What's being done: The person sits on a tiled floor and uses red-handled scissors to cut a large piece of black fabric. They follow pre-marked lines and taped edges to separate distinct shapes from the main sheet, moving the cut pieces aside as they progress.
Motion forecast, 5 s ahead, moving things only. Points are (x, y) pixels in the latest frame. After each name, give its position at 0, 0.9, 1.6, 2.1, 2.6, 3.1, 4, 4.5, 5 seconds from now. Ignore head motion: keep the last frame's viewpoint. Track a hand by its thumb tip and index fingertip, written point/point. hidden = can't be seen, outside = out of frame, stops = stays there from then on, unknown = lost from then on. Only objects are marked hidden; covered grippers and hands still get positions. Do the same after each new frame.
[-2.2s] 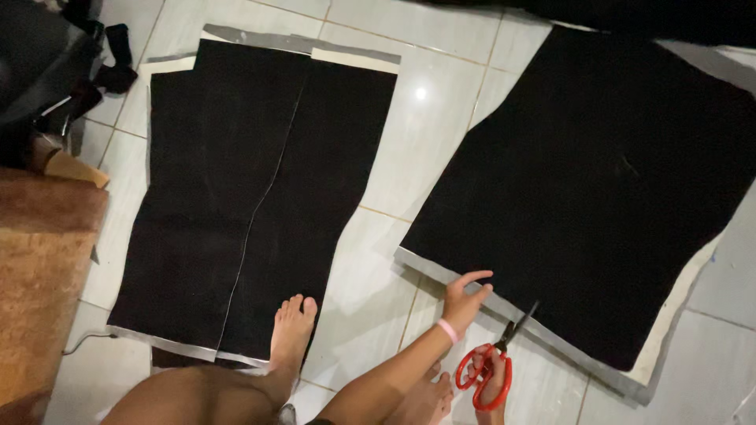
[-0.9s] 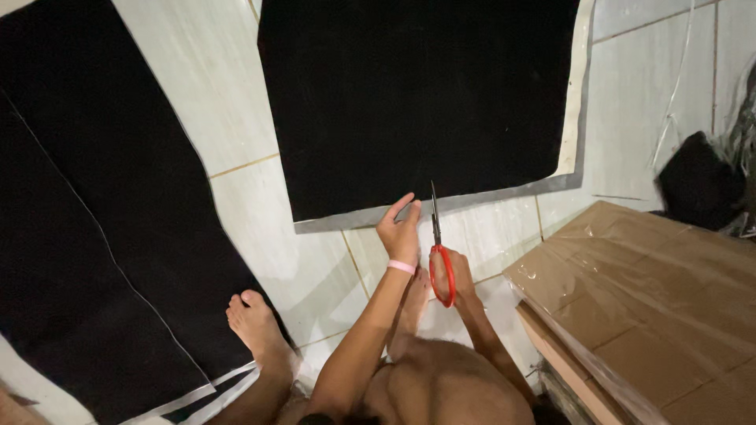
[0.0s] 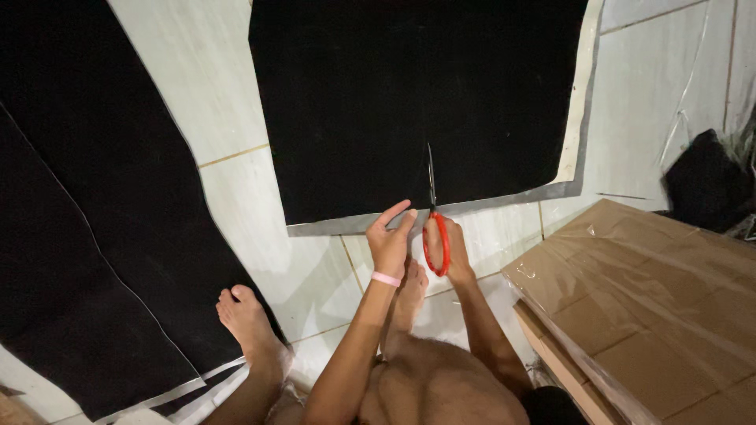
red-handled scissors: (435, 217) (439, 195) (433, 192) (439, 176) (441, 153) (441, 134) (440, 113) (429, 135) (439, 122)
black fabric panel with grey ends: (396, 94) (395, 90) (397, 83) (392, 84) (391, 85) (383, 84) (375, 77) (365, 72) (369, 71)
left hand: (413, 212)/(410, 202) (411, 218)/(408, 205) (406, 220)/(404, 207) (410, 224)/(407, 211) (412, 230)/(409, 217) (413, 236)/(410, 222) (409, 248)/(408, 234) (338, 246)/(343, 229) (428, 261)/(429, 245)
right hand: (429, 219)/(430, 234) (436, 197)/(431, 214) (432, 191)/(427, 211) (435, 176)/(429, 198) (439, 160)/(437, 182) (437, 136)/(432, 152) (438, 108)/(431, 122) (426, 138)/(422, 155) (422, 120)/(419, 108)

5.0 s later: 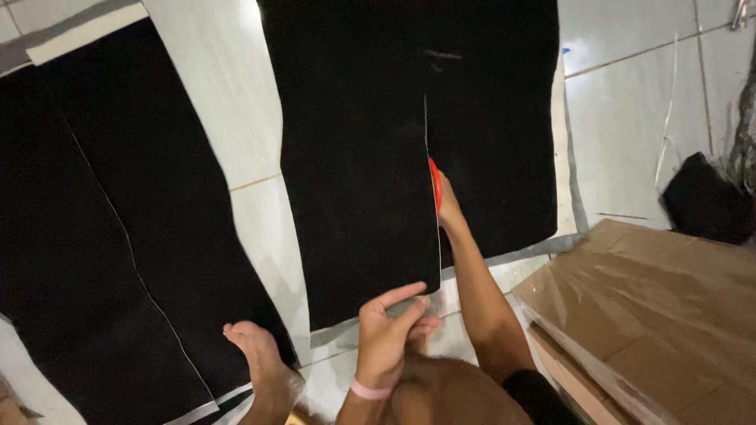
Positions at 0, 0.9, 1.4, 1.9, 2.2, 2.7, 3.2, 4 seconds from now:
red-handled scissors: (433, 175) (428, 178) (425, 169) (429, 134) (431, 116) (433, 94) (434, 70) (431, 31)
black fabric panel with grey ends: (366, 136) (357, 132) (357, 127) (354, 121) (360, 118) (367, 81) (354, 64) (359, 57)
left hand: (422, 302)/(424, 287) (418, 303)/(422, 293) (418, 305)/(423, 297) (408, 309)/(413, 300) (412, 332)/(410, 299) (365, 101)/(351, 66) (357, 105)/(345, 66) (354, 70)/(341, 48)
right hand: (418, 173)/(416, 163) (414, 175)/(412, 179) (409, 165)/(413, 178) (427, 127)/(419, 148) (427, 111)/(421, 132) (428, 95)/(424, 113) (431, 72)/(430, 99) (426, 37)/(423, 60)

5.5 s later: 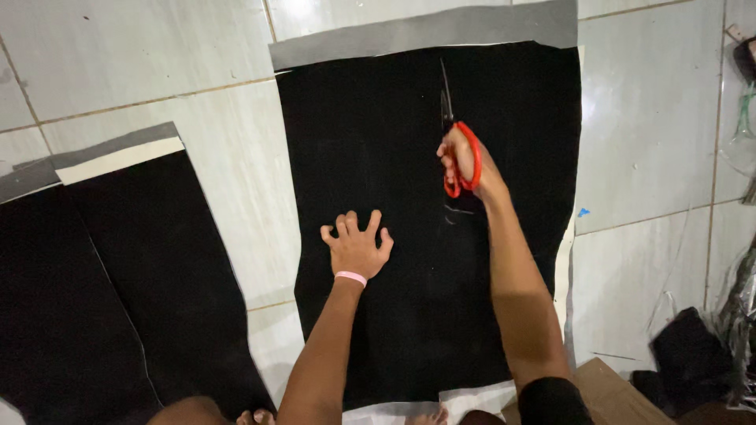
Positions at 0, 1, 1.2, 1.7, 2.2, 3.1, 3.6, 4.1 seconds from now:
red-handled scissors: (455, 132) (450, 69) (463, 100) (476, 279) (464, 334) (475, 337) (435, 395) (500, 338)
black fabric panel with grey ends: (380, 207) (383, 207) (380, 210) (378, 211) (375, 245) (378, 271) (360, 305) (317, 303)
left hand: (384, 233)/(375, 214) (384, 232)/(374, 212) (385, 234)/(374, 213) (382, 231)/(372, 216) (351, 356)/(320, 357) (344, 359)/(331, 342) (291, 370)/(293, 339) (331, 350)/(339, 353)
right hand: (450, 140)/(445, 156) (445, 70)/(446, 93) (459, 103)/(454, 127) (458, 282)/(459, 288) (447, 338)/(451, 338) (453, 348)/(464, 347) (401, 421)/(415, 414) (474, 331)/(484, 333)

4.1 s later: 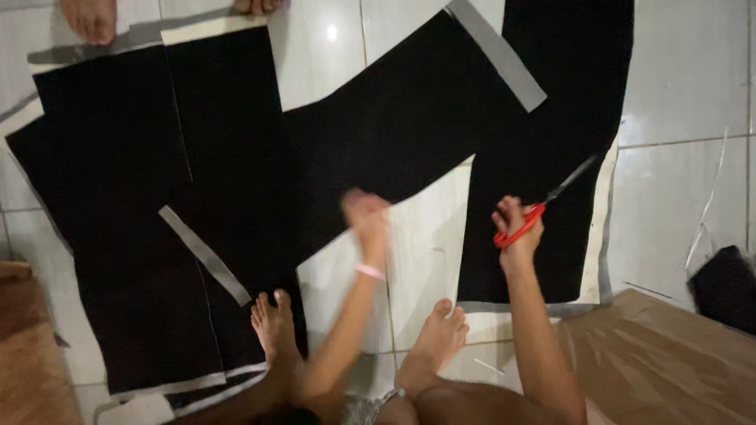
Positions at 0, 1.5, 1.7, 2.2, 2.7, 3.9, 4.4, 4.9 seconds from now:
red-handled scissors: (537, 209) (463, 308) (450, 298) (430, 275) (429, 275) (434, 278) stops
black fabric panel with grey ends: (360, 153) (302, 196) (311, 191) (299, 189) (295, 189) (299, 186) (298, 182) (305, 185)
left hand: (371, 196)/(377, 201) (400, 240)/(396, 229) (401, 238)/(398, 229) (405, 240)/(396, 232) (406, 241)/(394, 230) (409, 242)/(398, 229) (410, 245)/(400, 229) (413, 249)/(403, 233)
right hand: (512, 201)/(520, 207) (457, 304)/(462, 327) (440, 297)/(442, 316) (422, 274)/(420, 290) (421, 276)/(422, 292) (429, 281)/(434, 295) (430, 274)/(432, 286) (432, 278)/(437, 290)

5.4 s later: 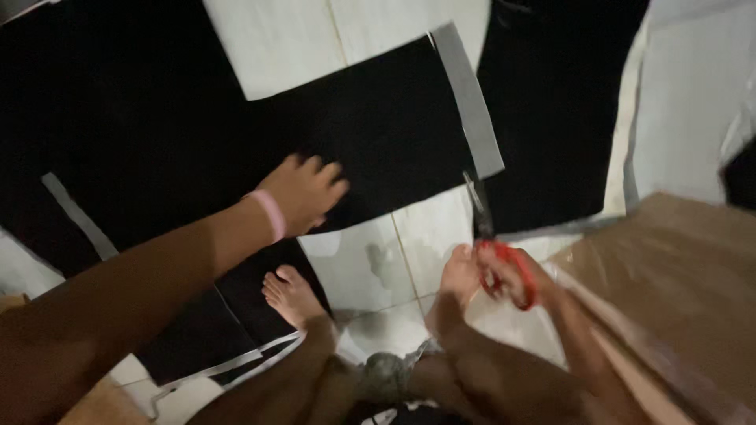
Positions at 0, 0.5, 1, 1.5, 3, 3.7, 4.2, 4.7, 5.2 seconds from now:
red-handled scissors: (489, 246) (430, 238) (330, 239) (330, 232) (348, 204) (331, 214) (245, 230) (240, 229) (238, 236)
black fabric panel with grey ends: (289, 159) (230, 145) (237, 156) (239, 164) (269, 168) (206, 81) (201, 106) (189, 119) (186, 124)
left hand: (322, 216)/(342, 182) (300, 198)/(306, 177) (283, 194)/(288, 182) (281, 220)/(290, 207) (255, 126)/(246, 109) (162, 115)/(140, 97) (181, 198)/(163, 182) (189, 187)/(185, 174) (188, 188)/(184, 174)
right hand: (479, 255)/(476, 261) (423, 242)/(417, 255) (326, 236)/(314, 238) (338, 211)/(316, 227) (347, 193)/(329, 212) (322, 218)/(313, 235) (238, 234)/(244, 248) (234, 233)/(243, 249) (233, 237)/(245, 254)

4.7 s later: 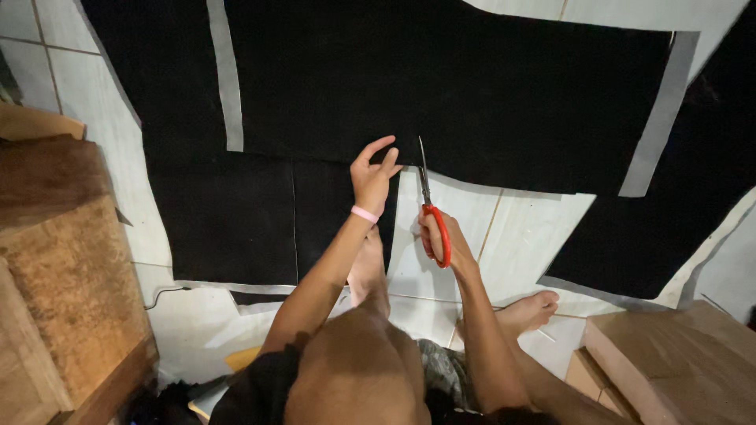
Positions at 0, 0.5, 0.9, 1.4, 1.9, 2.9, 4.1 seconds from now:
red-handled scissors: (430, 210) (427, 216) (427, 215) (427, 216) (429, 217) (426, 214) (476, 252)
black fabric panel with grey ends: (431, 92) (427, 96) (429, 95) (431, 98) (432, 96) (433, 102) (497, 131)
left hand: (396, 154)/(393, 140) (397, 155)/(393, 140) (396, 157)/(391, 141) (396, 160)/(392, 143) (397, 160)/(392, 143) (398, 169)/(393, 150) (410, 198)/(416, 191)
right hand: (425, 212)/(421, 230) (424, 215)/(425, 236) (423, 219)/(422, 237) (423, 219)/(422, 237) (425, 223)/(425, 237) (424, 219)/(423, 231) (467, 260)/(464, 273)

